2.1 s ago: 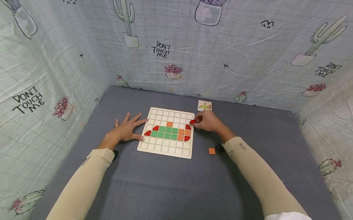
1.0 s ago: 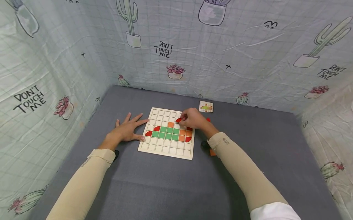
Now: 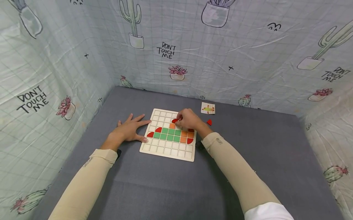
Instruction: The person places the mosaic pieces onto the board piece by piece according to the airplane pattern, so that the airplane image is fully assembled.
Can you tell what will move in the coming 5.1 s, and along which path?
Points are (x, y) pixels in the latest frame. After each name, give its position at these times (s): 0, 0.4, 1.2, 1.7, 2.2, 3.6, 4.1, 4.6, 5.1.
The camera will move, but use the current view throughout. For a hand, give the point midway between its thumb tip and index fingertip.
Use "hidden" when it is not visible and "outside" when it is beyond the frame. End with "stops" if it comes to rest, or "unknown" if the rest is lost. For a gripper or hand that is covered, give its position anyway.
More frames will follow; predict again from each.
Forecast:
orange square mosaic piece: (214, 155) (214, 155) (214, 155) (214, 155) (214, 154) (198, 152) (189, 151) (178, 147) (173, 145)
right hand: (175, 122) (174, 122) (178, 120) (203, 130) (215, 157) (198, 155) (189, 153) (179, 150) (173, 148)

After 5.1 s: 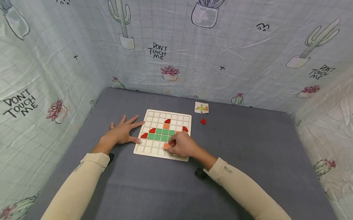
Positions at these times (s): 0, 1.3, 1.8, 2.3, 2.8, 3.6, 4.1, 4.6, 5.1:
right hand: (168, 148) (162, 147) (162, 147) (171, 137) (201, 121) stops

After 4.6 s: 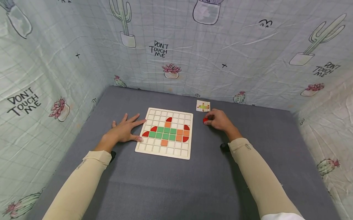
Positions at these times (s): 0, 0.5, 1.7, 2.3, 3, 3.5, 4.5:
red quarter-circle mosaic piece: (205, 120) (204, 120) (195, 128) (188, 133) (181, 138) (174, 143) (163, 149)
right hand: (204, 121) (203, 121) (195, 130) (188, 135) (180, 140) (174, 146) (163, 151)

